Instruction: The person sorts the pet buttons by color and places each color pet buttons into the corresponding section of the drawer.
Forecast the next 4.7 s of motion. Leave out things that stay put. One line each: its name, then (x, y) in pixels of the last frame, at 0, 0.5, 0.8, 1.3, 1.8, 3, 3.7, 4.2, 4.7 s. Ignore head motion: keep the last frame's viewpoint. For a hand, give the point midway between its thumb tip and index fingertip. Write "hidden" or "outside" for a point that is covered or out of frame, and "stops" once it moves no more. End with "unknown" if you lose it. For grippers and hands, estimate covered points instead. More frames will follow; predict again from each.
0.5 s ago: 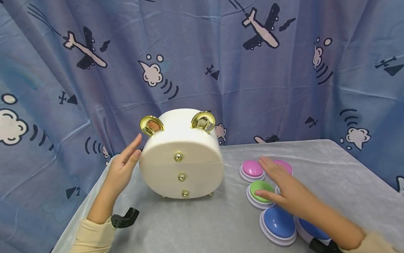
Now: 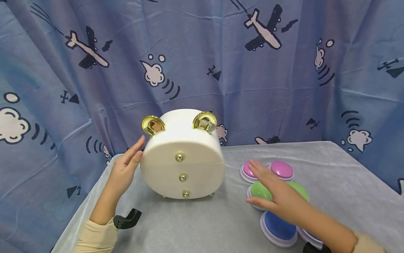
right hand: (252, 180) (241, 186) (229, 186) (215, 186) (201, 178) (191, 161) (187, 156) stops

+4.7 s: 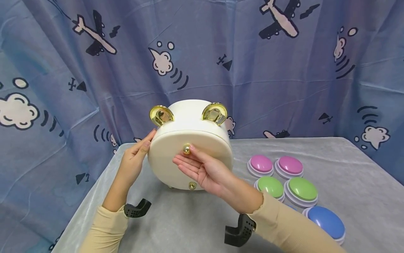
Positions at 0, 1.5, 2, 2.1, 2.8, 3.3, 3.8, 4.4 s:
white top drawer with gold knob: (188, 145) (188, 158) (186, 164) (187, 165) (187, 171) (186, 174) stops
right hand: (193, 148) (190, 168) (185, 177) (185, 179) (185, 193) (185, 199) stops

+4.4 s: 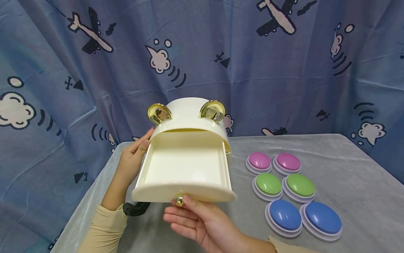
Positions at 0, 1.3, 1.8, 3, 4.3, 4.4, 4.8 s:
right hand: (184, 199) (249, 173) (272, 141) (273, 143) (266, 154) (265, 155) (266, 158)

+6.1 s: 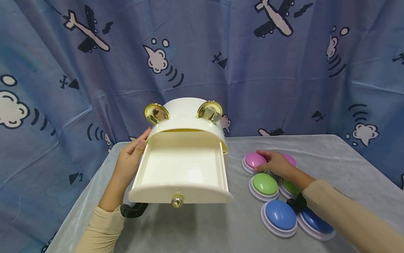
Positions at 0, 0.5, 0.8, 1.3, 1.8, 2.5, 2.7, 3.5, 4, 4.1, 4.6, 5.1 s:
pink pet button: (255, 162) (255, 160) (255, 157) (252, 154) (255, 152) (253, 150) (251, 150) (236, 146) (222, 143) (217, 142) (196, 149) (179, 148)
right hand: (260, 160) (261, 156) (261, 153) (258, 151) (262, 149) (261, 145) (259, 145) (244, 141) (229, 138) (225, 138) (202, 145) (186, 144)

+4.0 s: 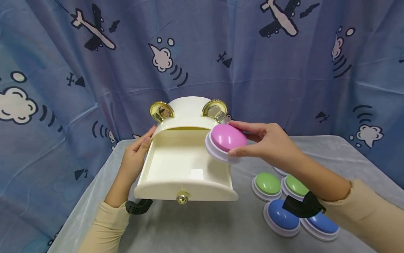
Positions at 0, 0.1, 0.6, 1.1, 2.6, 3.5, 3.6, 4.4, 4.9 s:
pink pet button: (227, 142) (222, 141) (200, 148) (184, 147) (166, 164) stops
right hand: (234, 137) (230, 137) (207, 144) (191, 142) (173, 159) (173, 158) (175, 155) (222, 146) (249, 140)

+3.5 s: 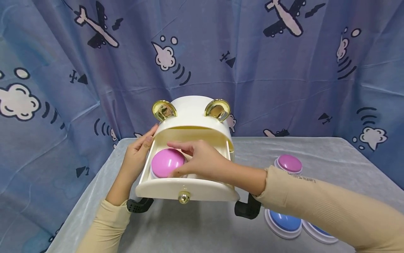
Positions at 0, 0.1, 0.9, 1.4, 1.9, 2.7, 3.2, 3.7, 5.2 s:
right hand: (175, 158) (178, 155) (225, 146) (253, 141) (270, 134) (299, 136) (307, 144) unknown

